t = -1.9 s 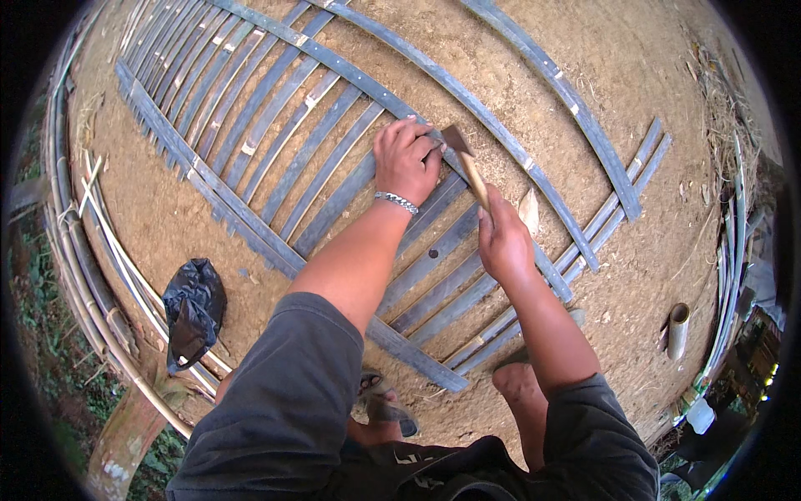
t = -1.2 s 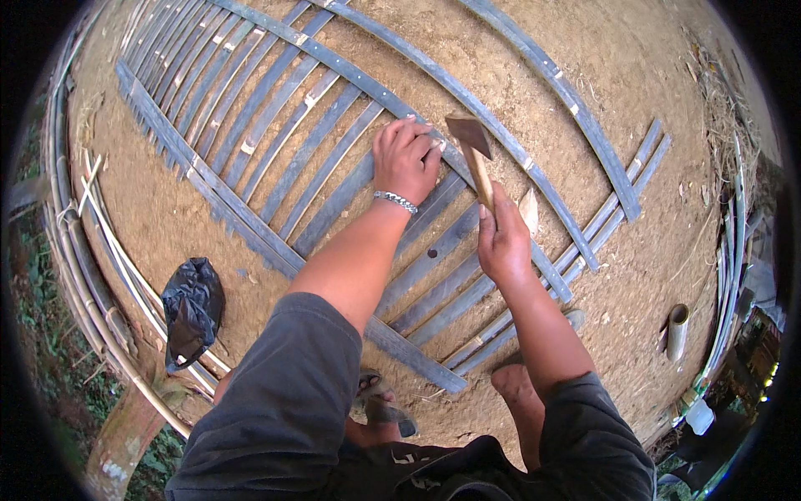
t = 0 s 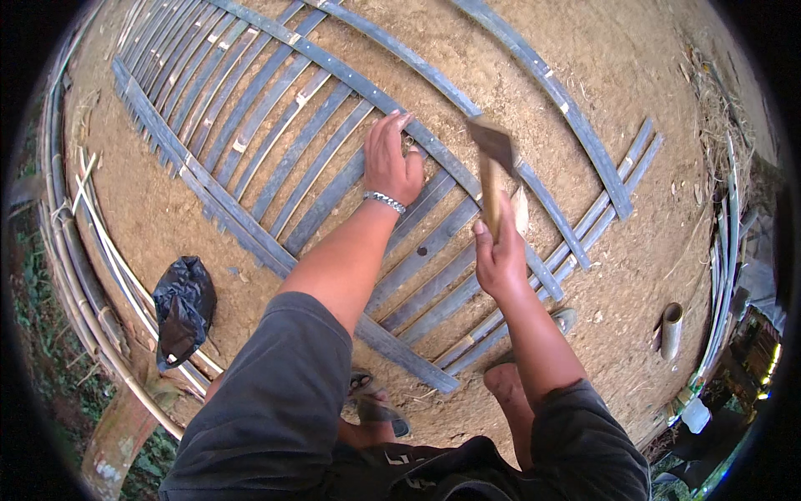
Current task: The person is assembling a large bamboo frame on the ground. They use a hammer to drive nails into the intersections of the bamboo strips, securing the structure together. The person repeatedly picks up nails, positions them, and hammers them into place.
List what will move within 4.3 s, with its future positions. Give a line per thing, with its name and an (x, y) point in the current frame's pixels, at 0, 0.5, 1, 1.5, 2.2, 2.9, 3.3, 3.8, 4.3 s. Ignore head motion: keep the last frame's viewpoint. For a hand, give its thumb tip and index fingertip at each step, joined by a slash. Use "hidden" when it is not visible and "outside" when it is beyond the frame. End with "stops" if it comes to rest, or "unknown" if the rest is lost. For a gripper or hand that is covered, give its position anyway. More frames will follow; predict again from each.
wooden-handled hatchet hammer: (491, 175) (464, 158) (496, 181) (454, 166) (449, 158) (496, 178) (451, 170) (619, 234) (617, 290)
left hand: (410, 147)/(406, 118) (406, 146)/(401, 115) (405, 145)/(404, 117) (406, 146)/(406, 117) (404, 144)/(406, 117) (404, 144)/(405, 117) (407, 143)/(406, 117) (397, 140)/(400, 114) (299, 284)/(277, 290)
right hand: (479, 225)/(496, 186) (469, 215)/(482, 183) (468, 221)/(488, 190) (466, 222)/(479, 187) (462, 215)/(478, 185) (465, 214)/(485, 184) (467, 216)/(480, 196) (610, 258)/(623, 239) (554, 230)/(568, 199)

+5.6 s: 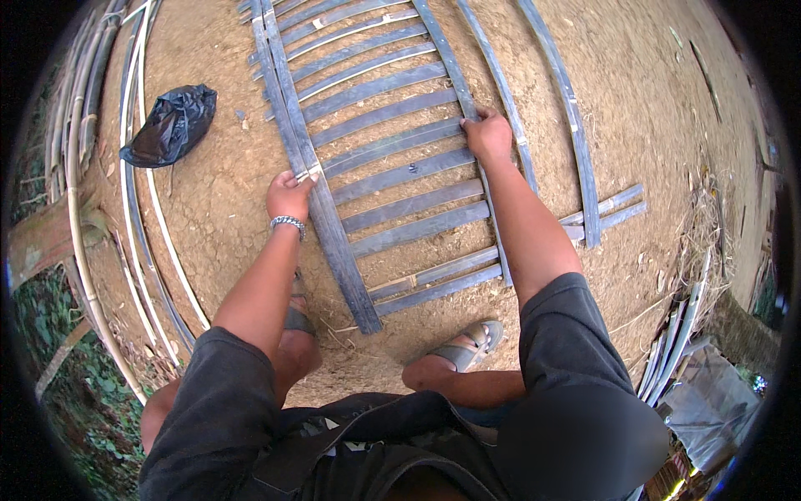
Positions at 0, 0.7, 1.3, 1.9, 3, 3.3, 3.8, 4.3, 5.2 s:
wooden-handled hatchet hammer: (574, 234) (574, 234) (574, 234) (574, 234) (574, 234) (574, 234) (574, 234) (574, 234) (564, 260)
small bunch of nails: hidden hidden hidden hidden (423, 135) (424, 125) (450, 125) (457, 128) (458, 126)
left hand: (315, 176)/(297, 174) (314, 176)/(294, 174) (189, 113)/(188, 115) (192, 122)/(189, 124) (437, 141)/(426, 138) (436, 122)/(429, 120) (462, 128)/(461, 124) stops
right hand: (463, 122)/(478, 112) (461, 120)/(477, 109) (480, 259)/(487, 244) (418, 258)/(425, 240) (477, 168)/(486, 157) (482, 153)/(487, 146) (477, 162)/(481, 150) (481, 163)/(484, 149) (551, 297)/(569, 287)

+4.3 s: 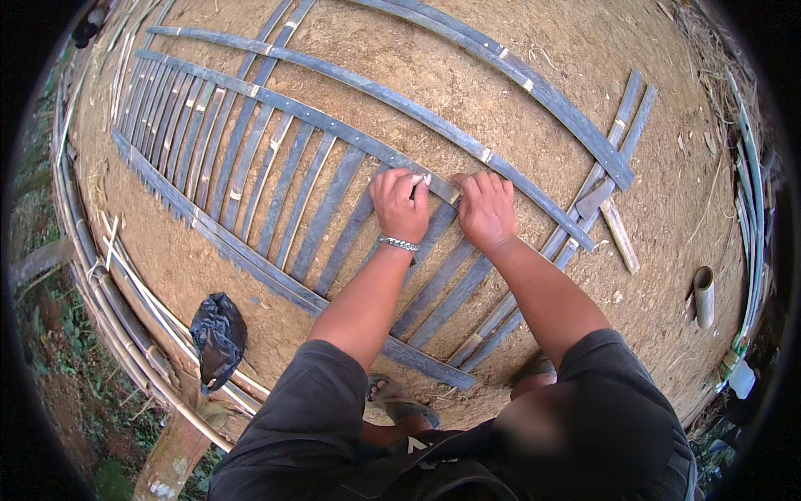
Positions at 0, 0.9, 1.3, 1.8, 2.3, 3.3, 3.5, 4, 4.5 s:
wooden-handled hatchet hammer: (612, 220) (606, 210) (560, 232) (458, 195) (454, 195) (500, 150) (506, 150) (509, 157) (530, 175)
left hand: (426, 181)/(421, 179) (424, 177)/(419, 176) (425, 179)/(419, 176) (429, 178)/(425, 175) (430, 180)/(425, 177) (411, 182)/(408, 162) (401, 181)/(403, 162) (459, 201)/(466, 190) (499, 183)/(493, 182)
right hand: (466, 195)/(458, 180) (614, 250)/(627, 228) (542, 284)/(553, 260) (483, 253)/(486, 215) (482, 252)/(486, 213) (480, 207)/(509, 176) (479, 199)/(507, 175) (485, 198)/(507, 173) (504, 212)/(516, 189)

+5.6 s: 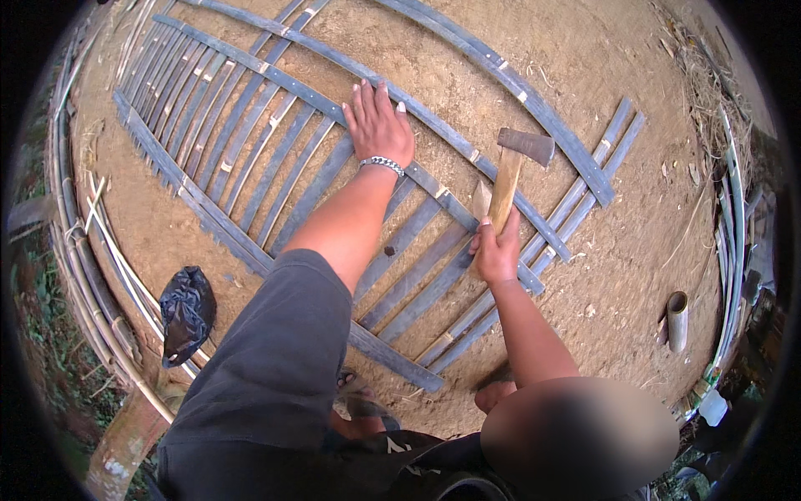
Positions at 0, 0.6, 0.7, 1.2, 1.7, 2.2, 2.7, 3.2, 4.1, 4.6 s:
wooden-handled hatchet hammer: (511, 179) (443, 203) (451, 209) (445, 208) (470, 207) (454, 207) (501, 229) (458, 200) (531, 202) (618, 296)
left hand: (398, 107)/(378, 82) (398, 113)/(386, 86) (398, 114)/(386, 86) (399, 114)/(389, 86) (399, 114)/(388, 88) (399, 111)/(388, 86) (397, 112)/(388, 88) (397, 112)/(387, 87) (394, 108)/(379, 84) (360, 261)/(342, 238)
right hand: (484, 219)/(498, 202) (453, 257)/(461, 219) (453, 257)/(462, 218) (456, 257)/(462, 219) (459, 252)/(467, 217) (462, 254)/(467, 224) (463, 251)/(470, 220) (465, 252)/(471, 221) (523, 258)/(534, 231) (611, 327)/(621, 312)

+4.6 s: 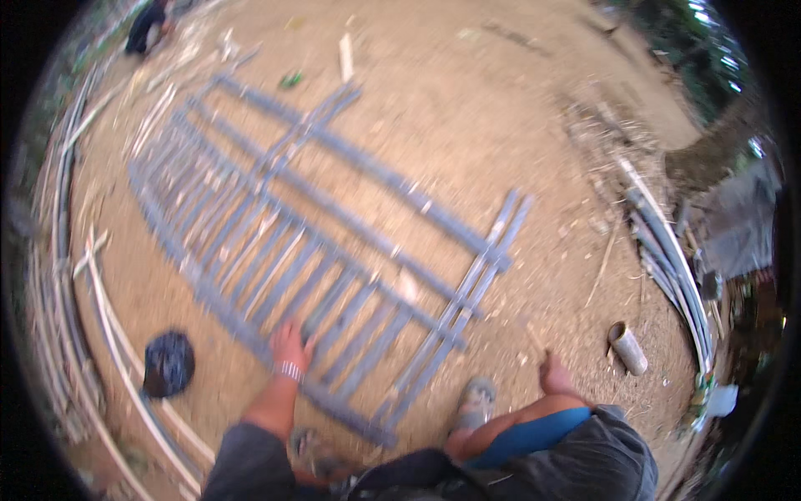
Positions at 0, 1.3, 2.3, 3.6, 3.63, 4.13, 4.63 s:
wooden-handled hatchet hammer: (536, 338) (506, 327) (509, 334) (497, 332) (496, 332) (500, 298) (385, 253)
small bunch of nails: hidden hidden hidden hidden hidden (290, 336) (318, 334)
left hand: (306, 342)/(291, 323) (272, 385)/(273, 366) (163, 369)/(163, 368) (176, 365)/(175, 362) (180, 363)/(181, 360) (302, 338)/(304, 331) (326, 334)/(321, 332)
right hand: (538, 365)/(544, 351) (510, 365)/(516, 334) (498, 352)/(505, 337) (506, 361)/(518, 346) (507, 361)/(518, 346) (493, 336)/(500, 327) (382, 297)/(397, 282)

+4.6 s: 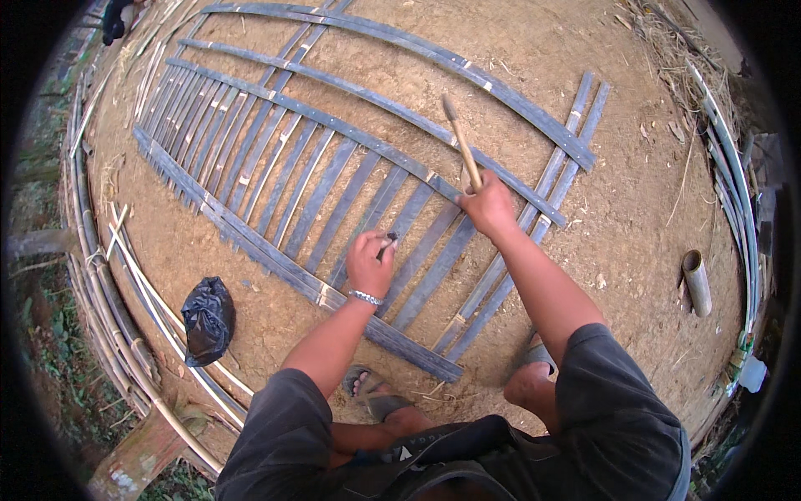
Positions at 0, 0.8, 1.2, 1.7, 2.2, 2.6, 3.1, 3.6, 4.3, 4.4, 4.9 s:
wooden-handled hatchet hammer: (462, 144) (413, 145) (414, 145) (421, 139) (418, 135) (417, 139) (417, 146) (414, 147) (411, 149) (411, 149) (478, 142)
small bunch of nails: (383, 248) hidden hidden (387, 318) (350, 321) (352, 319) (351, 319) (348, 321) (345, 321) (344, 320) (372, 256)
left hand: (394, 247)/(388, 246) (395, 258)/(389, 259) (397, 255)/(391, 257) (391, 308)/(385, 313) (355, 311)/(355, 315) (354, 308)/(354, 313) (353, 309)/(355, 314) (351, 309)/(354, 315) (348, 310)/(351, 316) (348, 310)/(351, 316) (387, 256)/(381, 247)
right hand: (461, 198)/(478, 180) (441, 190)/(450, 171) (438, 188)/(448, 167) (439, 185)/(451, 164) (439, 181)/(451, 158) (438, 181)/(446, 158) (438, 180)/(446, 160) (435, 182)/(444, 162) (433, 182)/(441, 161) (434, 184)/(442, 163) (480, 192)/(488, 185)

